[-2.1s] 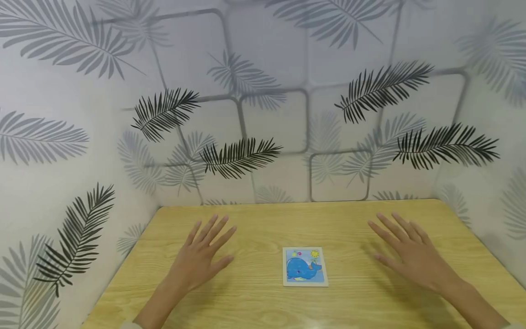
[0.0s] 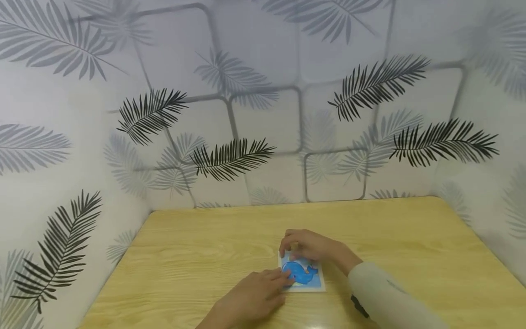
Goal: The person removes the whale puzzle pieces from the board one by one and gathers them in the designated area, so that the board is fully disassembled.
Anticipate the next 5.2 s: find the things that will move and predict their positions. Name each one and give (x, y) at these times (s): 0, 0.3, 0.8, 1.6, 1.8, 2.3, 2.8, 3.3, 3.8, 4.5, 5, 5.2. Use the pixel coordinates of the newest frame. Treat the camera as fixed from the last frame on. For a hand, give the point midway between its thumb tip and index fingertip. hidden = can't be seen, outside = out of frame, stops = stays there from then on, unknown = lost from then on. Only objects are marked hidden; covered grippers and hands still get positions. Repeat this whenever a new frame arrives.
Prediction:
light blue corner puzzle piece: (288, 257) (288, 257) (287, 257) (288, 257) (287, 257) (287, 256) (287, 256) (291, 250) (322, 248) (337, 255) stops
right hand: (285, 250) (285, 251) (285, 250) (285, 250) (284, 250) (285, 249) (285, 248) (290, 242) (317, 236) (330, 244) (329, 241) (326, 236)

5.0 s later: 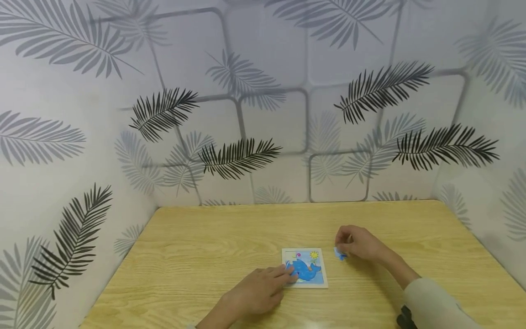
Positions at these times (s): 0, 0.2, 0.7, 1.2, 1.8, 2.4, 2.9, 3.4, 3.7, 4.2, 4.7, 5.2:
puzzle piece with pink spot: (302, 256) (302, 256) (302, 256) (302, 256) (303, 255) (302, 255) (302, 254) (302, 254) (302, 254) (304, 253) (319, 248) (352, 249)
right hand: (332, 240) (329, 235) (316, 235) (301, 243) (298, 249) (296, 249) (298, 250) (296, 249) (296, 250) (297, 244) (314, 238) (344, 238)

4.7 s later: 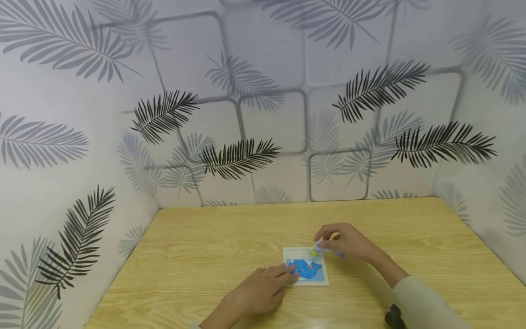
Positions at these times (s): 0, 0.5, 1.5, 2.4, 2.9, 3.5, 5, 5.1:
puzzle piece with pink spot: (320, 246) (352, 247) (359, 251) stops
puzzle piece with yellow sun: (314, 254) (314, 254) (314, 254) (316, 254) (316, 252) (321, 245) (379, 250) (378, 250)
right hand: (314, 236) (344, 236) (340, 234) (309, 249) (310, 247) (316, 237) (372, 240) (371, 241)

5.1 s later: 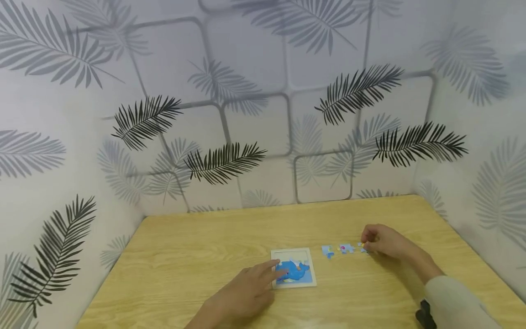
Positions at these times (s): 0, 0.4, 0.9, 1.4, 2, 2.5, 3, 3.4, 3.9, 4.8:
whale head puzzle piece: (281, 266) (281, 266) (281, 266) (281, 266) (281, 266) (281, 265) (281, 261) (298, 254) (321, 254) (331, 265)
left hand: (280, 271) (276, 281) stops
right hand: (356, 239) (356, 239) (355, 232) (311, 236) (284, 252) (279, 257) (280, 252) (296, 243) (317, 244) (325, 256)

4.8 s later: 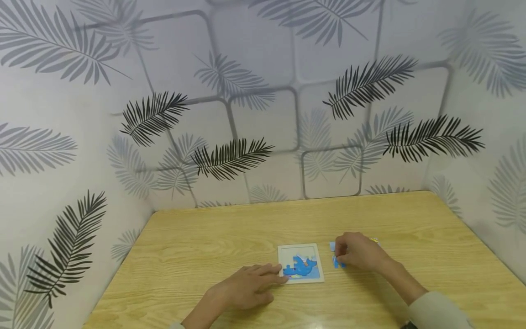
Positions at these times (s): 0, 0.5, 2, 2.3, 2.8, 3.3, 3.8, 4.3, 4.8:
blue whale body puzzle piece: (299, 262) (299, 262) (298, 261) (297, 260) (314, 251) (342, 250) (358, 260) stops
right hand: (332, 253) (330, 251) (296, 254) (293, 251) (310, 237) (335, 236) (348, 244) (351, 249) (326, 247)

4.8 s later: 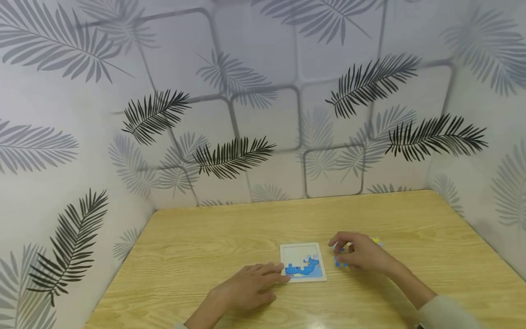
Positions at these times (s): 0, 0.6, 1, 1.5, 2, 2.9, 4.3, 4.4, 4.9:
whale tail puzzle piece: (314, 261) (313, 262) (313, 261) (313, 260) (313, 254) (377, 248) (380, 260) stops
right hand: (329, 246) (309, 252) (309, 254) (311, 253) (309, 244) (370, 238) (354, 240) (339, 242) (290, 260)

